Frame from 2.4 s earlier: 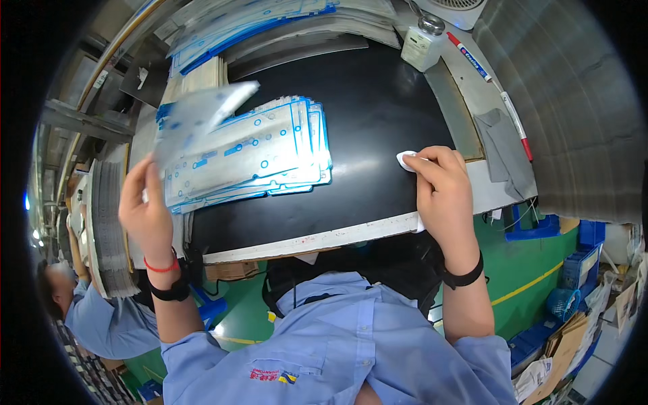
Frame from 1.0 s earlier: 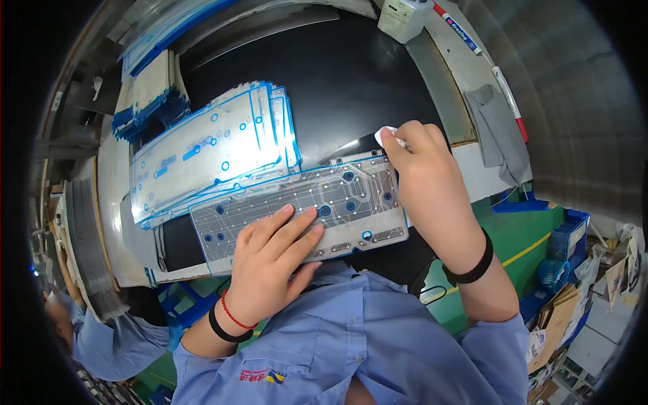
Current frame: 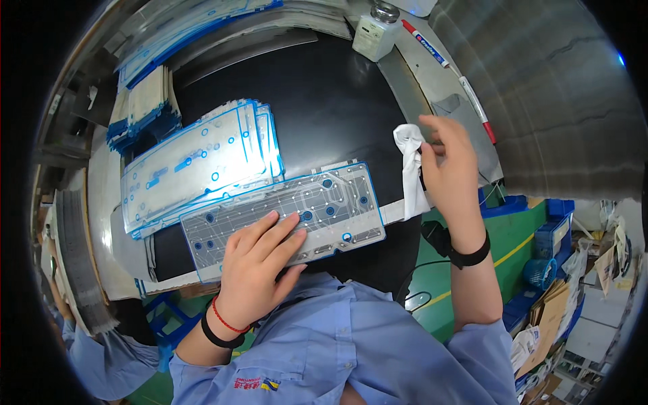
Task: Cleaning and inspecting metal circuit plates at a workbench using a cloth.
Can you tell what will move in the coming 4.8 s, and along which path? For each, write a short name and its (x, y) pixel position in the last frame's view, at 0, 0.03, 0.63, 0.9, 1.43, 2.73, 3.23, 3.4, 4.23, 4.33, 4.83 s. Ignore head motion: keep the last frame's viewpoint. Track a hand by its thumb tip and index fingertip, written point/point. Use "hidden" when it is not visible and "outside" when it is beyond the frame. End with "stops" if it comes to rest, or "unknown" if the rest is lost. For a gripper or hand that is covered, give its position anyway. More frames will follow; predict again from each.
white wiping cloth: (410, 162) (410, 161) (419, 167) (386, 226) (408, 266) (371, 247) (397, 245) (388, 245) (373, 259) (377, 261) (374, 236)
left hand: (293, 270)/(301, 235) (293, 270)/(301, 235) (292, 273)/(299, 236) (328, 278)/(338, 238) (370, 274)/(382, 261) (348, 229)/(347, 217) (354, 248)/(356, 233) (350, 243)/(360, 230) (358, 257)/(368, 237) (367, 263)/(371, 252) (368, 245)/(369, 234)
right hand: (425, 144)/(422, 122) (426, 143)/(424, 123) (423, 187)/(424, 189) (389, 245)/(386, 240) (454, 269)/(428, 267) (380, 264)/(373, 261) (399, 258)/(384, 245) (394, 258)/(379, 244) (384, 241)/(373, 230) (385, 242)/(375, 232) (370, 251)/(365, 219)

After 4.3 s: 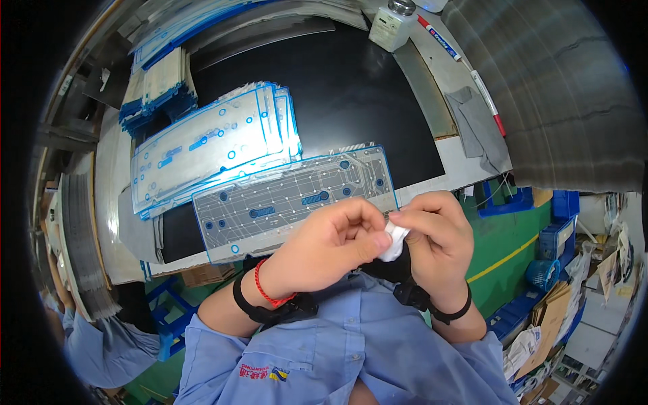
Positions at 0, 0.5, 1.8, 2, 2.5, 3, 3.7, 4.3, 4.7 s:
clear blue-edged circuit sheet: (293, 201) (293, 201) (293, 201) (293, 201) (293, 201) (297, 196) (302, 195) (303, 199) (310, 196)
white wiping cloth: (394, 240) (392, 215) (426, 77) (425, 87) (406, 105) (390, 147) (411, 158) (439, 145) (410, 143)
left hand: (384, 241)/(388, 231) (386, 223)/(387, 212) (290, 257)/(294, 244) (277, 260)/(281, 249) (316, 258)/(322, 214) (301, 251)/(318, 211) (291, 249)/(315, 213) (290, 248)/(315, 211) (276, 238)/(301, 217)
right hand: (401, 223)/(393, 211) (387, 230)/(384, 197) (406, 1)/outside (405, 7)/(400, 2) (388, 144)/(372, 133) (343, 187)/(333, 163) (361, 201)/(346, 182) (373, 181)/(358, 160) (419, 165)/(402, 148)

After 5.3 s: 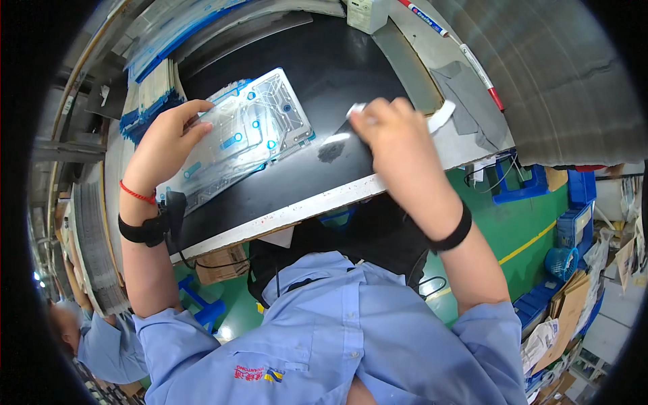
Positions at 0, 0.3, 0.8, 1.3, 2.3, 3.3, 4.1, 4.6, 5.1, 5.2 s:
clear blue-edged circuit sheet: (241, 137) (249, 153) (256, 159) (254, 161) (243, 141) (203, 2) (184, 18) stops
clear blue-edged circuit sheet: (208, 142) (208, 142) (208, 142) (208, 142) (208, 142) (208, 142) (183, 138) (247, 206) (274, 216) (273, 217)
white wiping cloth: (358, 111) (384, 101) (409, 140) (420, 138) (392, 131) (389, 130) (393, 129) (392, 128) (359, 150) (349, 159)
left hand: (209, 128)/(210, 111) (236, 169)/(242, 127) (279, 217)/(282, 162) (281, 215)/(281, 161) (190, 154)/(187, 149) (179, 37)/(175, 15) (202, 154)/(182, 114) (264, 187)/(263, 165) (295, 252)/(293, 186) (298, 255)/(293, 186)
right hand: (364, 136)/(353, 121) (393, 128)/(375, 107) (346, 182)/(333, 157) (351, 172)/(345, 152) (407, 154)/(386, 133) (403, 152)/(384, 132) (409, 152)/(388, 130) (409, 152)/(388, 130) (379, 173)/(355, 152) (368, 185)/(345, 166)

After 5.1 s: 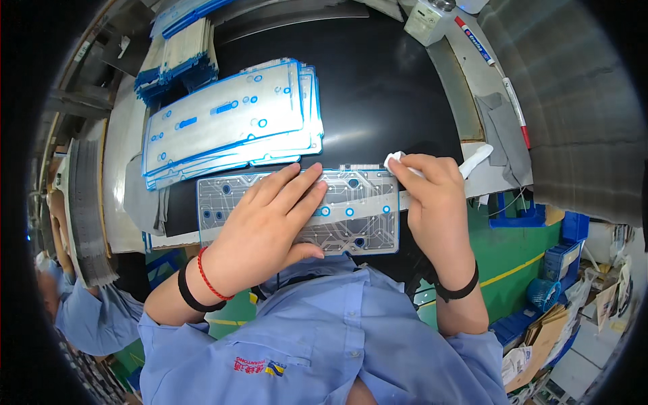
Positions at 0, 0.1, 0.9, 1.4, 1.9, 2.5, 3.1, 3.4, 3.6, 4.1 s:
clear blue-edged circuit sheet: (299, 213) (297, 214) (298, 212) (300, 212) (299, 210) (305, 206) (309, 203) (309, 202) (311, 201) (322, 203)
white wiping cloth: (396, 160) (386, 167) (397, 168) (357, 186) (338, 157) (381, 188) (378, 152) (389, 179) (343, 191) (418, 144)
left hand: (312, 253)/(324, 185) (314, 255)/(324, 185) (312, 260)/(313, 186) (306, 261)/(315, 186) (302, 264)/(314, 186) (302, 260)/(312, 180) (299, 253)/(310, 176) (300, 253)/(311, 177) (299, 251)/(312, 176) (272, 232)/(295, 204)
right hand: (411, 186)/(393, 162) (399, 197)/(381, 174) (393, 204)/(389, 175) (367, 219)/(357, 193) (355, 197)/(348, 168) (393, 222)/(377, 198) (389, 190)/(374, 164) (398, 211)/(384, 191) (369, 216)/(355, 201) (438, 172)/(415, 149)

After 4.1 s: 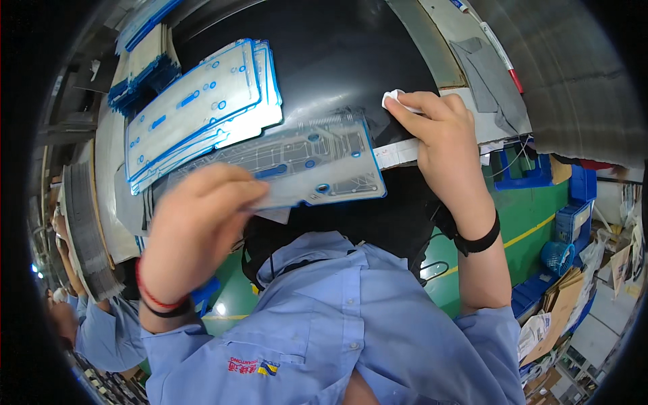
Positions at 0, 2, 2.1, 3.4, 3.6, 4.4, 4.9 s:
clear blue-edged circuit sheet: (275, 170) (277, 135) (275, 136) (276, 131) (270, 134) (263, 145) (272, 146)
white wiping cloth: (393, 99) (419, 170) (334, 142) (343, 148) (397, 111) (409, 111) (393, 116)
left hand: (242, 213)/(258, 179) (280, 199)/(291, 135) (278, 199)/(290, 134) (278, 197)/(291, 132) (257, 186)/(257, 123) (168, 194)/(187, 175) (178, 192)/(187, 180)
right hand: (420, 126)/(390, 105) (353, 183)/(335, 155) (360, 180)/(341, 152) (368, 178)/(359, 151) (416, 145)/(395, 116) (434, 147)/(404, 113) (419, 148)/(390, 120)

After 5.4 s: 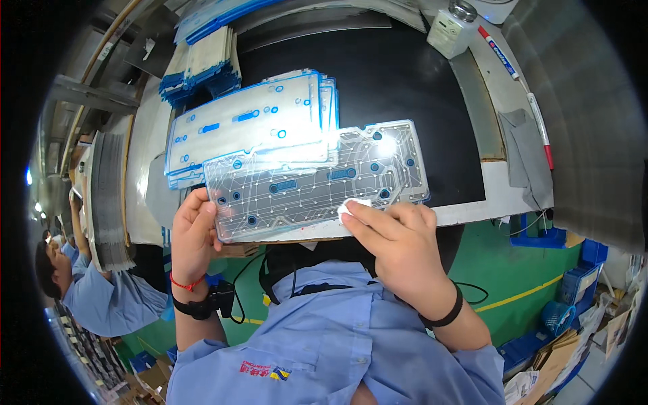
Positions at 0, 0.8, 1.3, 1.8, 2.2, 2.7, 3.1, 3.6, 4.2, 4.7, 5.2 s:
clear blue-edged circuit sheet: (316, 180) (313, 186) (320, 210) (319, 208) (306, 212) (240, 4) outside stops
white wiping cloth: (351, 210) (374, 195) (283, 201) (264, 189) (366, 214) (445, 144) (447, 147) (355, 193) (365, 205) (350, 217) (351, 208)
left hand: (209, 202)/(220, 195) (216, 210)/(226, 203) (241, 247)/(250, 242) (242, 245)/(251, 244) (225, 241)/(234, 234) (163, 46)/(176, 42) (171, 37)/(177, 29) (343, 189)/(352, 171) (336, 181)/(344, 176) (331, 200)/(338, 186) (342, 196)/(350, 194)
right hand: (371, 241)/(349, 218) (397, 225)/(372, 200) (302, 237)/(286, 211) (286, 227)/(273, 203) (396, 238)/(367, 215) (460, 172)/(446, 140) (454, 170)/(446, 141) (361, 212)/(366, 174) (391, 192)/(366, 214) (361, 196)/(334, 211) (361, 209)/(358, 236)

